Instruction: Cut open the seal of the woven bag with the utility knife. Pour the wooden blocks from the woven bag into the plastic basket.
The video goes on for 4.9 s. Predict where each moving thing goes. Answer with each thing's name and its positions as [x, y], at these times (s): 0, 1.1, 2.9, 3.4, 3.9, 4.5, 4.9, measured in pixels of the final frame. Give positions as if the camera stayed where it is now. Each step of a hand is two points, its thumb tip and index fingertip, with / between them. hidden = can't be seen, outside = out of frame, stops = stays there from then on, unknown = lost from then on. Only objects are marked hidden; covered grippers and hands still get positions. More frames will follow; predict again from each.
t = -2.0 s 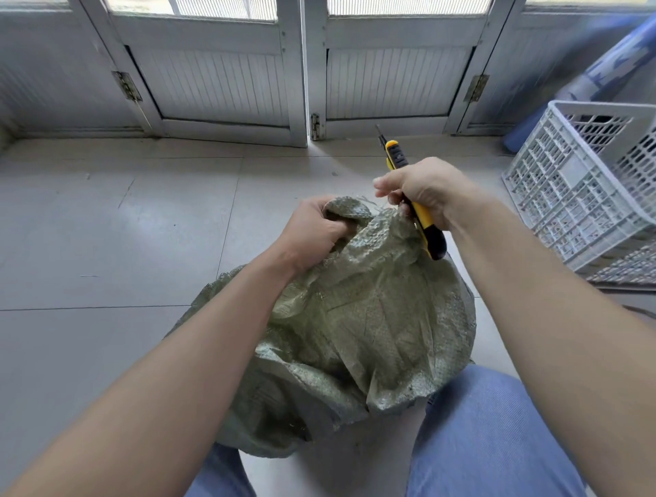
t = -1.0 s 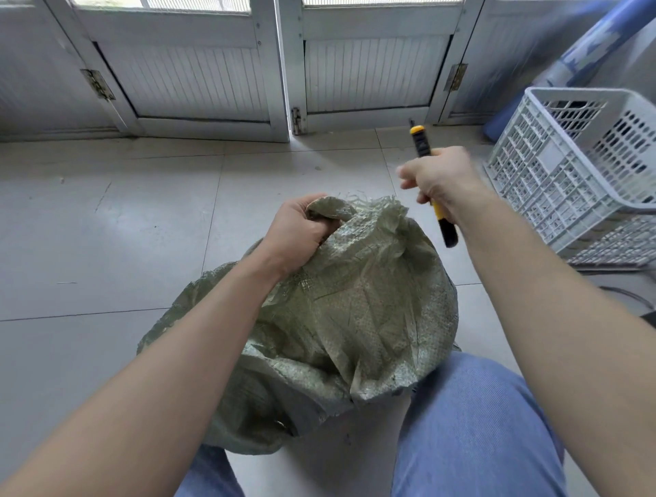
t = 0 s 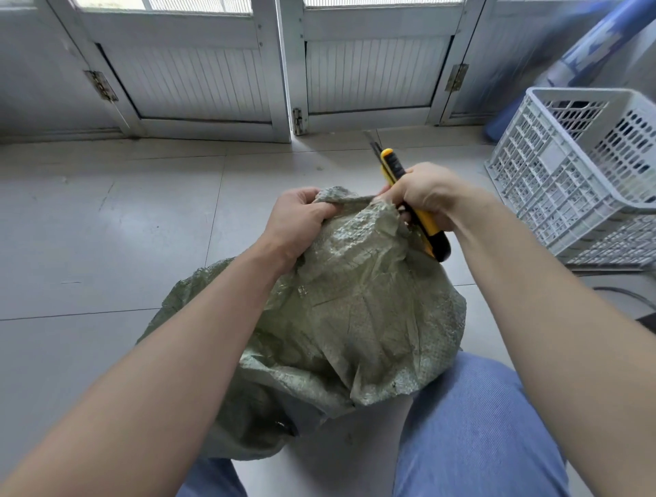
green woven bag: [330, 313] [380, 313] hidden outside hidden hidden hidden
yellow and black utility knife: [413, 203] [432, 415] stops
left hand: [342, 210]/[350, 206] [444, 214]/[451, 227] unknown
right hand: [382, 208]/[380, 205] [500, 361]/[499, 364] unknown

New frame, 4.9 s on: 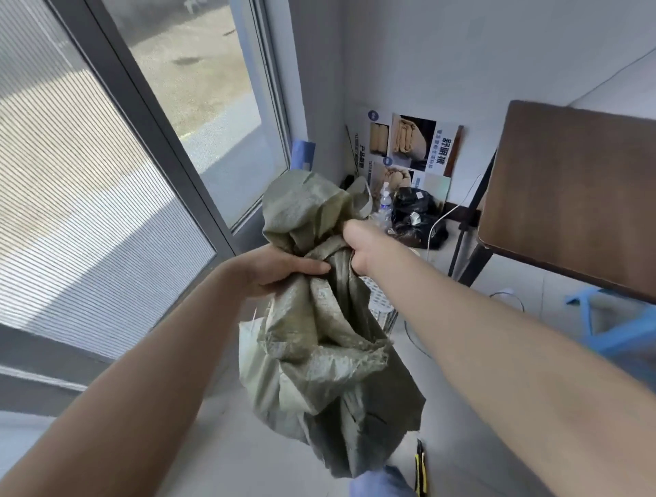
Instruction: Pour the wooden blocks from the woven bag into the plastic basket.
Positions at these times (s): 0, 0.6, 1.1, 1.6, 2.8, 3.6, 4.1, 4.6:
green woven bag: [326, 333] [335, 237] [323, 186] [336, 221] [351, 249] [355, 264] [359, 262] [354, 259]
left hand: [327, 271]/[337, 260] [342, 175]/[348, 175] [340, 190]/[331, 189] [328, 196]/[333, 197] [351, 237]/[351, 227] [330, 252]/[323, 255] [337, 250]/[331, 253] [330, 245]/[327, 248]
right hand: [328, 230]/[318, 227] [338, 204]/[337, 199] [335, 136]/[330, 135] [334, 231]/[357, 230] [375, 237]/[377, 242] [360, 251]/[367, 252] [363, 255]/[379, 247] [361, 263]/[368, 252]

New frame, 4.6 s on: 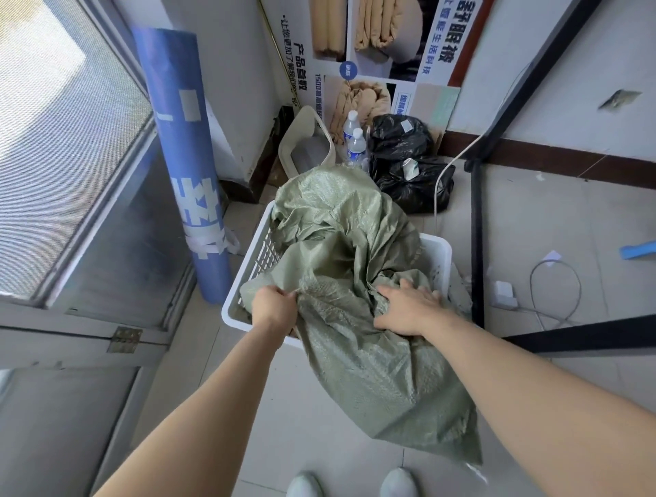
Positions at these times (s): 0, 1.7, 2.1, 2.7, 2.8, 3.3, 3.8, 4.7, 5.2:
green woven bag: [354, 313] [352, 292] [338, 284] [331, 295] [335, 295] [335, 284] [330, 278] [361, 311] [362, 300]
left hand: [292, 290]/[289, 303] [269, 266]/[279, 269] [262, 252]/[271, 251] [270, 241]/[276, 245] [274, 251]/[279, 253] [288, 322]/[275, 278] [275, 273]/[276, 275] [195, 223]/[207, 228] [243, 225]/[241, 224]
right hand: [374, 323]/[377, 283] [371, 269]/[370, 269] [369, 245]/[379, 214] [364, 270]/[365, 271] [368, 261]/[361, 261] [344, 352]/[368, 290] [388, 296]/[376, 287] [484, 281]/[471, 297] [498, 233]/[462, 229]

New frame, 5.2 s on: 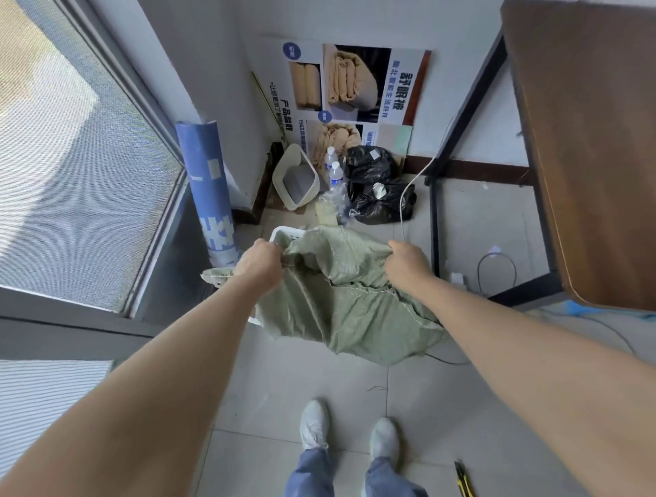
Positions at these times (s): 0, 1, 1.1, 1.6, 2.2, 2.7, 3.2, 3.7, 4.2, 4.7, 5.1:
green woven bag: [336, 295] [316, 248] [316, 245] [300, 242] [324, 234] [351, 219] [328, 221] [290, 269] [213, 154] [259, 199] [269, 169]
left hand: [274, 262]/[271, 260] [252, 191]/[252, 199] [251, 186]/[253, 193] [170, 164]/[183, 167] [125, 68]/[141, 78] outside outside [144, 131]/[176, 136] unknown
right hand: [397, 258]/[385, 255] [384, 207]/[370, 211] [385, 199]/[371, 204] [394, 173]/[375, 183] [494, 74]/[469, 84] outside [499, 55]/outside [386, 193]/[428, 96] unknown

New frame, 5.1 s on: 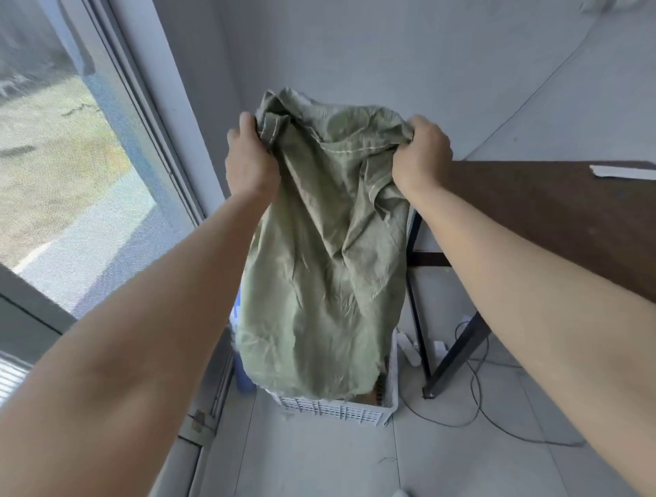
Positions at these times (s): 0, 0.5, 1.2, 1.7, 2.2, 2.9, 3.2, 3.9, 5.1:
green woven bag: [326, 251] [331, 258] [321, 256] [322, 286] [315, 292] [341, 371] [343, 379] [371, 391] [328, 280]
left hand: [252, 156]/[256, 142] [282, 181]/[292, 171] [260, 187]/[270, 182] [339, 233]/[322, 206] [282, 158]/[299, 136] [279, 256]/[271, 258] [276, 246]/[283, 254] [370, 325]/[342, 268] [265, 255]/[271, 243]
right hand: [418, 150]/[404, 139] [394, 167]/[385, 158] [373, 170]/[360, 166] [318, 199]/[313, 188] [310, 217]/[297, 218] [296, 219]/[287, 210] [301, 256]/[293, 229] [342, 245]/[339, 249] [332, 236]/[331, 230]

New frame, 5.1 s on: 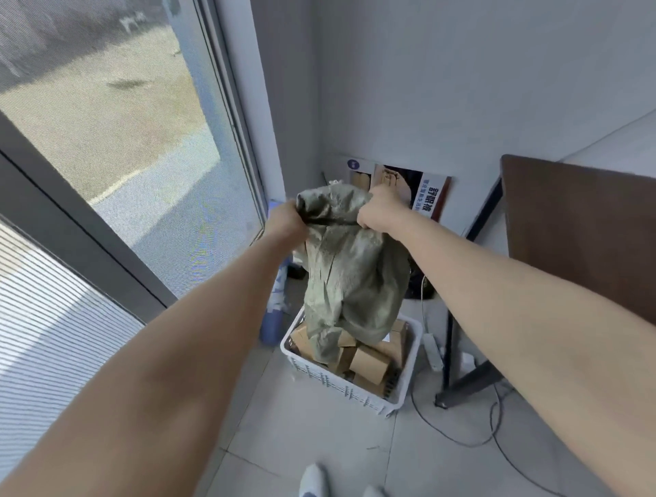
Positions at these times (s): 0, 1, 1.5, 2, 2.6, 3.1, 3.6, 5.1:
green woven bag: [348, 266] [339, 268] [346, 268] [346, 266] [342, 268] [340, 253] [349, 252] [358, 254]
left hand: [289, 226]/[300, 215] [319, 218]/[322, 224] [325, 233]/[320, 235] [351, 226]/[347, 221] [331, 205]/[341, 204] [324, 206]/[344, 194] [341, 212]/[335, 197] [319, 202]/[318, 193]
right hand: [363, 222]/[364, 215] [336, 221]/[369, 198] [392, 200]/[388, 199] [368, 209]/[378, 187] [371, 246]/[370, 236] [367, 250]/[365, 242] [380, 231]/[386, 224] [393, 215]/[398, 210]

